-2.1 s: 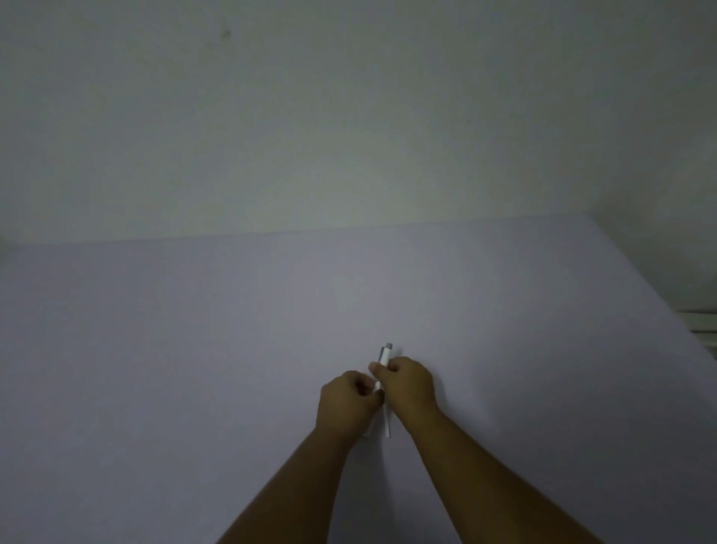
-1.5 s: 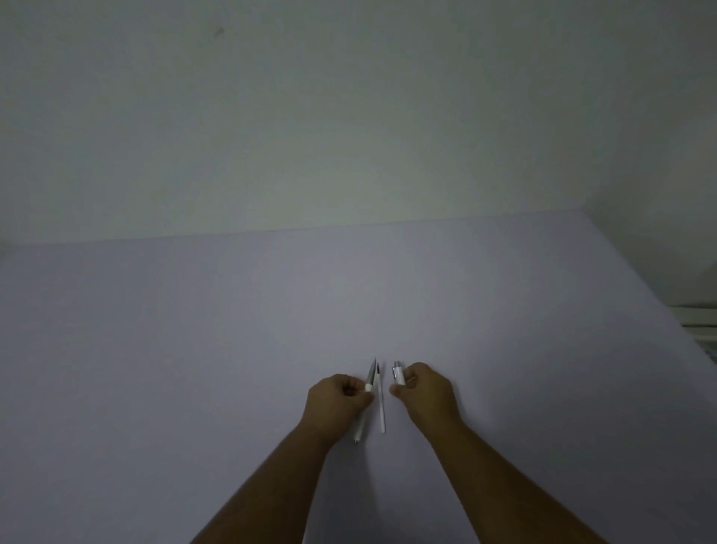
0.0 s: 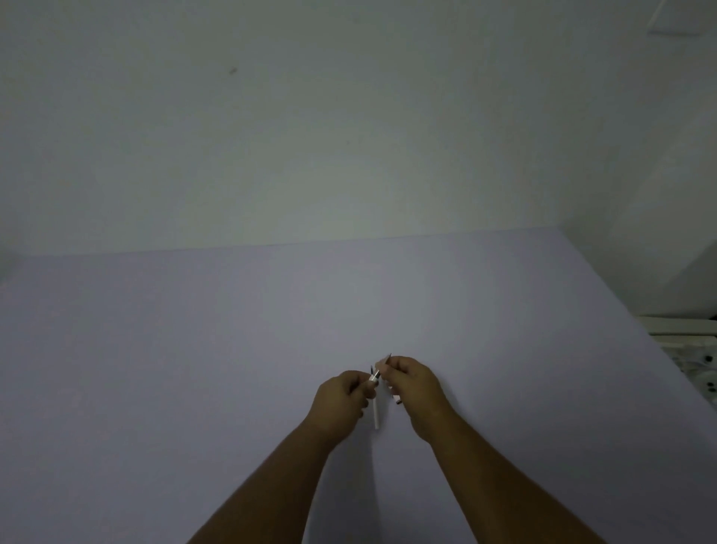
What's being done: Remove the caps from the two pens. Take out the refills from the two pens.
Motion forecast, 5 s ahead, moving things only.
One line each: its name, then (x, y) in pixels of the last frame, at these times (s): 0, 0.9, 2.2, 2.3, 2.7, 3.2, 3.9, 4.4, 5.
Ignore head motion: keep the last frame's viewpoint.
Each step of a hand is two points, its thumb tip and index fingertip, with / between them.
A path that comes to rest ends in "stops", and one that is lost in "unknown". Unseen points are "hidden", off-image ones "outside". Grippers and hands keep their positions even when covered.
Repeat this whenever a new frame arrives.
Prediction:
white pen barrel: (371, 384) (378, 387) (381, 391) (381, 391) (384, 390) (387, 386) (374, 388) (368, 400) (375, 399)
silver pen tip section: (382, 367) (390, 376) (398, 378) (398, 378) (396, 383) (403, 374) (442, 335) (411, 394) (413, 401)
clear refill with dark ink: hidden hidden hidden hidden hidden hidden (409, 389) (391, 374) (403, 373)
left hand: (369, 379)/(373, 382) (373, 380)/(376, 384) (375, 384)/(378, 384) (376, 383)/(379, 384) (381, 381)/(383, 383) (382, 378)/(384, 377) (372, 386)/(383, 385) (365, 397)/(375, 397) (374, 397)/(382, 398)
right hand: (382, 364)/(374, 372) (389, 374)/(386, 369) (392, 378)/(388, 366) (391, 375)/(388, 366) (393, 373)/(392, 376) (401, 377)/(400, 354) (437, 331)/(447, 332) (414, 395)/(414, 393) (421, 393)/(418, 388)

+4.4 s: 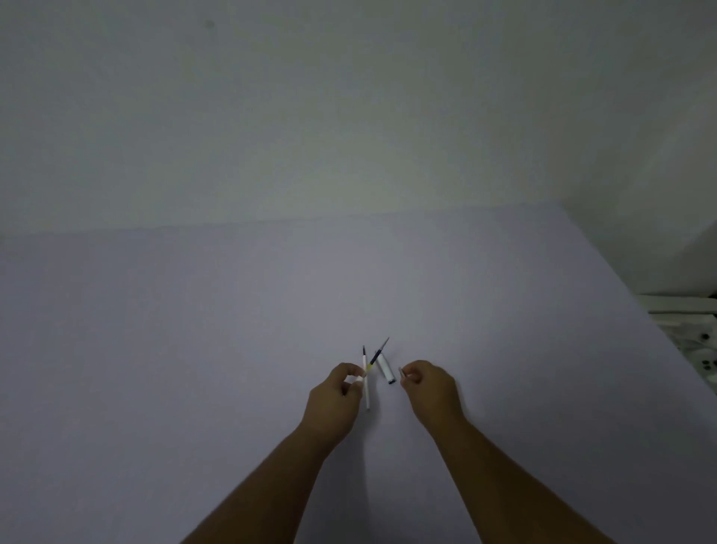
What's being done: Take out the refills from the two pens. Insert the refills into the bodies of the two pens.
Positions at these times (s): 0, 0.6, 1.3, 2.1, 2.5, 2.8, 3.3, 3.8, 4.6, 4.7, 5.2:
white pen barrel: (358, 380) (366, 380) (374, 377) (372, 376) (360, 377) (352, 372) (345, 372) (334, 381) (355, 382) stops
white refill with black tip: (366, 381) (366, 381) (366, 381) (366, 381) (366, 381) (366, 381) (366, 381) (363, 380) (373, 356) (375, 362) (368, 363)
clear refill with dark ink: (376, 356) (391, 355) (406, 354) (438, 366) (430, 382) (429, 383) (420, 380) stops
left hand: (356, 378)/(366, 377) (365, 378)/(373, 378) (373, 377)/(382, 375) (373, 373)/(379, 369) (357, 379)/(366, 371) (352, 379)/(359, 365) (346, 373)/(343, 364) (337, 379)/(334, 373) (356, 384)/(359, 376) (357, 386)/(362, 375) (363, 380)/(368, 360)
right hand: (406, 375)/(407, 373) (414, 373)/(411, 368) (425, 376)/(418, 368) (428, 358)/(427, 371) (425, 375)/(422, 388) (431, 371)/(427, 379) (382, 370)/(385, 374) (375, 386)/(373, 384) (372, 352)/(370, 354) (384, 338)/(382, 342) (420, 339)/(418, 343)

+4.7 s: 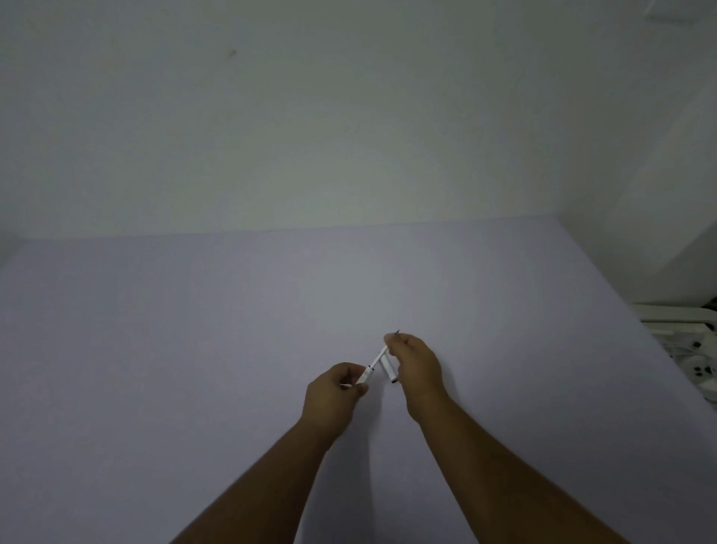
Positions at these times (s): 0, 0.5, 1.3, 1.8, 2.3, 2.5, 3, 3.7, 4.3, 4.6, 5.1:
white pen barrel: (363, 379) (365, 378) (365, 380) (372, 382) (375, 380) (374, 380) (378, 379) (379, 375) (382, 376) stops
silver pen tip section: (413, 377) (413, 377) (407, 349) (399, 333) (386, 356) (385, 357) (388, 364) stops
white refill with black tip: (380, 356) (378, 348) (376, 339) (391, 359) hidden hidden hidden hidden hidden hidden hidden
left hand: (362, 381)/(367, 371) (368, 376)/(373, 357) (366, 380)/(373, 365) (372, 382)/(380, 365) (377, 379)/(378, 364) (375, 381)/(376, 370) (377, 380)/(380, 371) stops
right hand: (387, 336)/(385, 340) (421, 339)/(419, 343) (409, 342)/(408, 348) (399, 324)/(399, 327) (387, 345)/(383, 343) (384, 349)/(380, 352) (380, 338)/(388, 361) (389, 336)/(389, 350) (388, 333)/(390, 355) (385, 340)/(390, 360) (385, 350)/(385, 359)

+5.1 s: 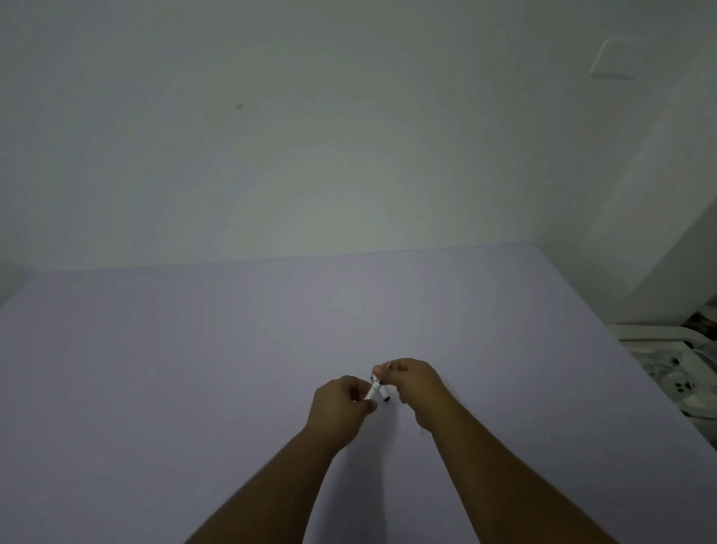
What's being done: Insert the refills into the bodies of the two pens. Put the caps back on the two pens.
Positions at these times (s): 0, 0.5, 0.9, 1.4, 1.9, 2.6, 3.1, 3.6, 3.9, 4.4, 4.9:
white pen barrel: (371, 395) (372, 392) (370, 391) (349, 398) (350, 398) (363, 399) (355, 412) (362, 419) stops
white pen cap with clip: (384, 393) (384, 393) (384, 393) (381, 389) (371, 350) (369, 367) (360, 382) (362, 389) stops
silver pen tip section: (382, 377) (382, 375) (380, 373) (355, 373) (357, 373) hidden hidden hidden hidden hidden hidden
clear refill with dark ink: hidden hidden hidden hidden hidden hidden (413, 399) (384, 407) stops
left hand: (373, 396)/(372, 387) (374, 395)/(373, 387) (371, 391)/(369, 384) (357, 398)/(356, 395) (358, 398)/(357, 394) (367, 398)/(368, 395) (362, 410)/(356, 405) (368, 415)/(359, 412) (370, 418)/(362, 415) stops
right hand: (375, 365)/(376, 375) (374, 360)/(374, 374) (378, 370)/(376, 371) (378, 371)/(386, 379) (370, 340)/(365, 350) (364, 363)/(363, 367) (420, 390)/(419, 400) (390, 413)/(389, 419) (383, 417)/(382, 425) stops

